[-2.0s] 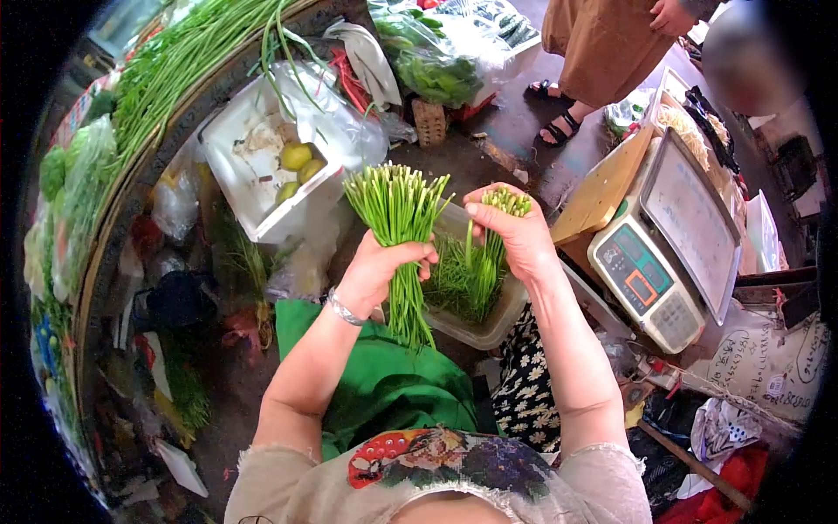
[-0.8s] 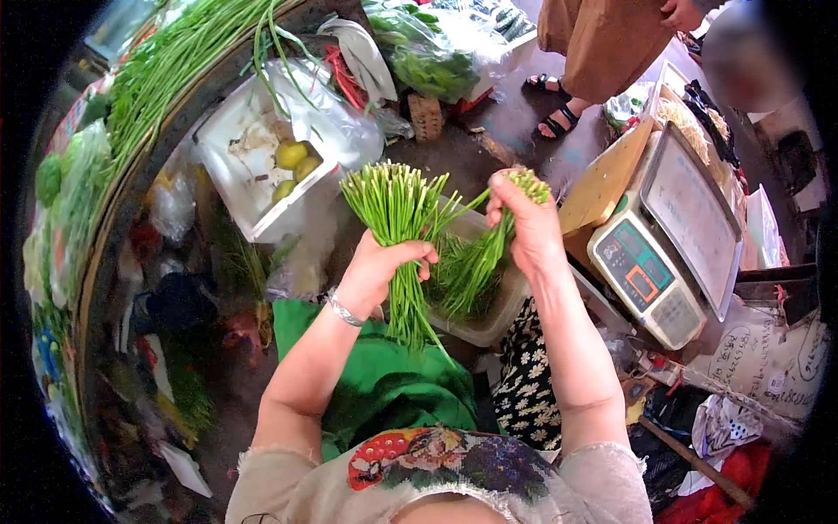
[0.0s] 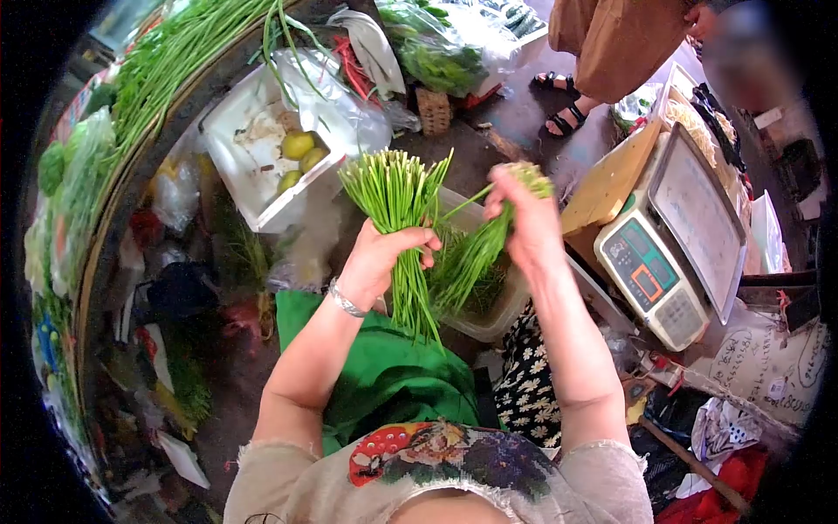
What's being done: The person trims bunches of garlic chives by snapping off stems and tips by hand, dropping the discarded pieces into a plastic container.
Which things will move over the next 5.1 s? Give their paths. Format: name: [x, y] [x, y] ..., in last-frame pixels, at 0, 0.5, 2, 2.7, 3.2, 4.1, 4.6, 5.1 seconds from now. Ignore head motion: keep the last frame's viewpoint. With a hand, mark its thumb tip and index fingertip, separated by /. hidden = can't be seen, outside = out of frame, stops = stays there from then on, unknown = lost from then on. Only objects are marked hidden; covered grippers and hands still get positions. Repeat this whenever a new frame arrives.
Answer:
large bunch of garlic chives: [401, 223] [408, 227] [406, 227] [373, 213] [417, 238] [371, 212] [407, 229] [400, 224]
smaller bunch of garlic chives: [492, 233] [473, 246] [503, 227] [528, 222] [493, 237] [537, 217] [469, 255] [493, 240]
left hand: [428, 233]/[429, 218] [437, 235]/[435, 221] [438, 238]/[436, 223] [403, 217]/[402, 205] [446, 252]/[449, 231] [394, 210]/[394, 194] [435, 243]/[440, 217] [429, 232]/[425, 216]
right hand: [498, 171]/[498, 175] [450, 209]/[452, 198] [502, 171]/[506, 171] [574, 156]/[569, 159] [479, 183]/[479, 184] [556, 160]/[554, 160] [435, 218]/[440, 214] [480, 180]/[481, 180]

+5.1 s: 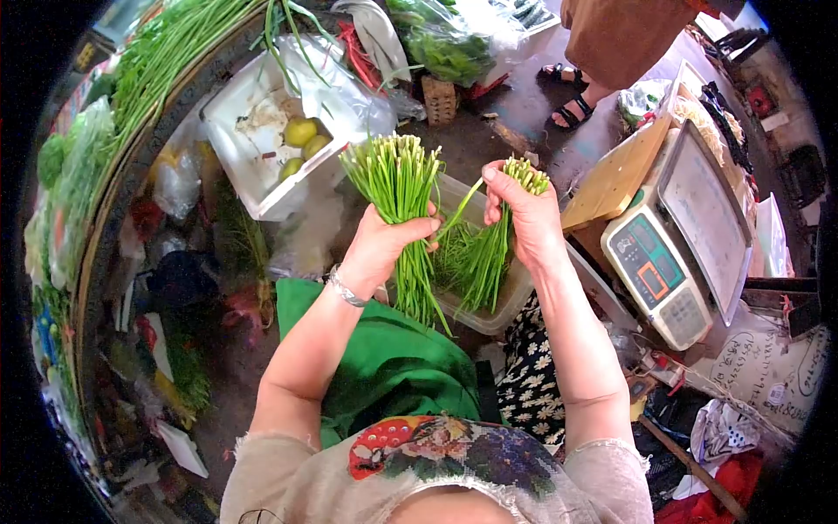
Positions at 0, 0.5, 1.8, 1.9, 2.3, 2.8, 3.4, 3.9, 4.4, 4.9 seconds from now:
large bunch of garlic chives: [405, 214] [401, 217] [400, 210] [394, 205] [389, 203] [398, 207] [401, 210] [400, 211] [420, 221] [404, 211]
smaller bunch of garlic chives: [500, 232] [522, 225] [502, 231] [520, 223] [530, 233] [504, 240] [496, 241] [521, 208] [482, 242] [532, 215]
left hand: [434, 222]/[430, 205] [428, 233]/[435, 214] [430, 218]/[427, 200] [423, 211]/[420, 194] [416, 206]/[416, 189] [421, 210]/[428, 197] [424, 212]/[432, 199] [426, 218]/[431, 203] [449, 234]/[451, 216] [431, 222]/[433, 209]
right hand: [488, 170]/[489, 169] [541, 156]/[542, 154] [476, 191]/[478, 183] [508, 170]/[509, 168] [486, 210]/[487, 190] [467, 200]/[471, 186] [463, 196]/[465, 176] [572, 145]/[560, 144] [470, 177]/[466, 177] [532, 163]/[533, 161]

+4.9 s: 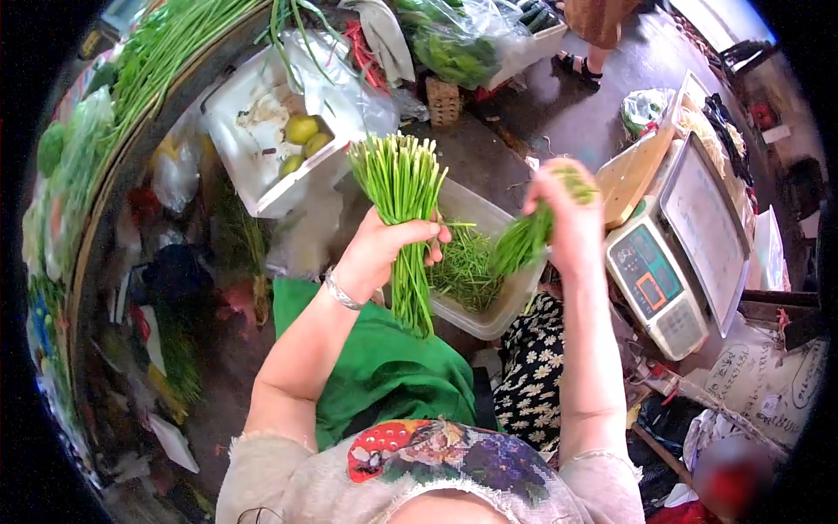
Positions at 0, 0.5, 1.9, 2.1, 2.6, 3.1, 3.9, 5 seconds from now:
smaller bunch of garlic chives: [536, 224] [531, 220] [514, 229] [531, 229] [541, 228] [502, 236] [518, 235] [510, 234]
left hand: [433, 227]/[436, 214] [444, 235]/[441, 219] [439, 228]/[440, 212] [435, 219]/[432, 203] [430, 220]/[425, 204] [451, 239]/[448, 220] [438, 244]/[455, 226] [443, 231]/[449, 208]
right hand: [538, 172]/[539, 169] [587, 155]/[581, 157] [508, 171]/[507, 172] [534, 166]/[533, 164] [538, 168]/[543, 173] [483, 191]/[486, 187] [503, 185]/[496, 168] [508, 176]/[499, 171]

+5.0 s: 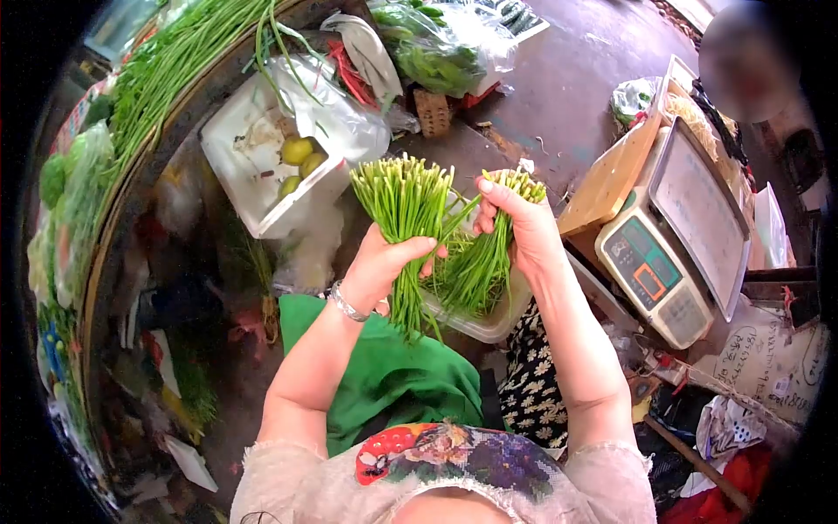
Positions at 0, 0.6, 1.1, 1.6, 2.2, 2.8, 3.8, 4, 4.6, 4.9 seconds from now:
large bunch of garlic chives: [407, 233] [364, 212] [395, 225] [418, 242] [364, 213] [373, 218] [398, 228] [384, 217] [401, 231] [385, 224]
smaller bunch of garlic chives: [496, 238] [554, 203] [511, 239] [497, 251] [550, 218] [536, 222] [481, 257] [489, 260] [485, 240] [548, 209]
left hand: [432, 241]/[437, 218] [384, 209]/[379, 190] [421, 231]/[423, 213] [447, 260]/[450, 230] [389, 216]/[384, 198] [401, 218]/[397, 205] [424, 238]/[429, 214] [410, 221]/[411, 202] [428, 246]/[429, 221] [411, 231]/[411, 212]
right hand: [489, 182]/[481, 178] [581, 157]/[582, 155] [492, 192]/[501, 194] [469, 204]/[469, 198] [581, 159]/[581, 159] [563, 159]/[562, 159] [453, 218]/[459, 212] [450, 235]/[454, 226] [473, 191]/[469, 185] [594, 154]/[591, 150]

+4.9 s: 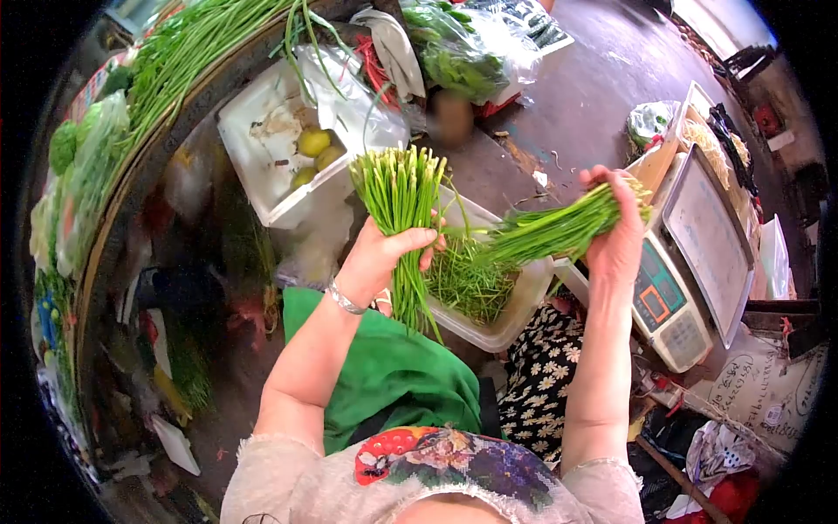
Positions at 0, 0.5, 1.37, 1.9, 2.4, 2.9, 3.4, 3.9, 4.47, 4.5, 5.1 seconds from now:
large bunch of garlic chives: [405, 224] [423, 234] [429, 241] [416, 226] [421, 225] [393, 212] [402, 217] [412, 223] [395, 210] [397, 210] [403, 222]
smaller bunch of garlic chives: [567, 224] [494, 261] [510, 257] [510, 259] [502, 262] [561, 245] [530, 260] [536, 247] [515, 250] [513, 250] [558, 234]
left hand: [431, 234]/[432, 215] [449, 245]/[453, 223] [452, 260]/[461, 234] [443, 237]/[446, 215] [451, 234]/[454, 217] [421, 219]/[419, 201] [431, 226]/[430, 203] [439, 235]/[437, 220] [421, 211]/[421, 194] [423, 213]/[423, 196] [431, 222]/[432, 210]
right hand: [616, 175]/[613, 170] [472, 227]/[470, 215] [495, 207]/[496, 193] [483, 221]/[485, 209] [474, 226]/[477, 221] [557, 194]/[559, 195] [520, 208]/[519, 201] [546, 183]/[546, 187] [517, 193]/[517, 184] [510, 194]/[509, 184] [560, 187]/[567, 183]

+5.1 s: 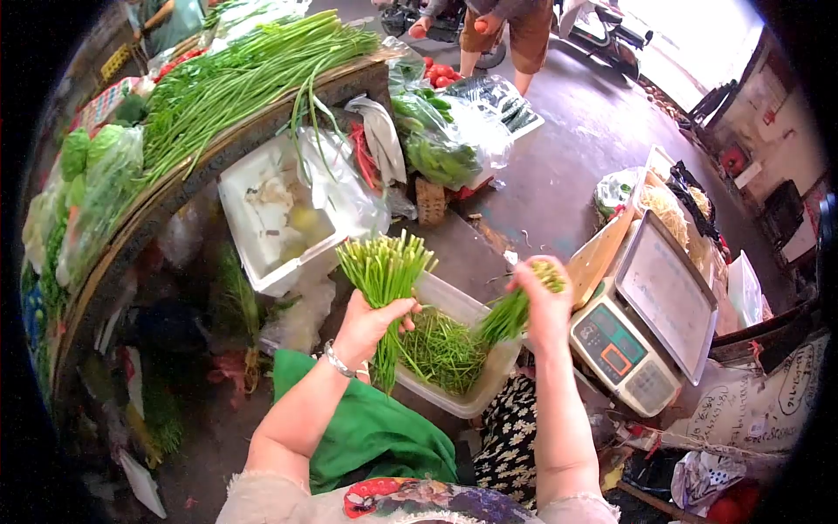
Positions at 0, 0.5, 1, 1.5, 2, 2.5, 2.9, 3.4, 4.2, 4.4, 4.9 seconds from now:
large bunch of garlic chives: [386, 299] [401, 305] [398, 301] [393, 302] [404, 307] [362, 285] [401, 304] [401, 306] [410, 314] [403, 309] [398, 307]
smaller bunch of garlic chives: [516, 307] [479, 324] [494, 308] [529, 297] [479, 320] [521, 299] [466, 330] [475, 325] [470, 323] [482, 321] [477, 323]
left hand: [410, 299]/[411, 290] [426, 314]/[424, 294] [422, 308]/[421, 292] [417, 306]/[417, 290] [428, 316]/[428, 304] [383, 282]/[381, 274] [425, 309]/[424, 299] [427, 313]/[426, 300] [434, 326]/[435, 308] [428, 319]/[431, 303] [422, 316]/[422, 302]
right hand: [517, 268]/[523, 264] [472, 279]/[477, 278] [489, 269]/[492, 265] [579, 252]/[576, 251] [476, 275]/[479, 273] [556, 256]/[555, 253] [447, 296]/[453, 287] [466, 282]/[471, 273] [458, 284]/[461, 273] [474, 277]/[479, 271] [504, 268]/[500, 274]

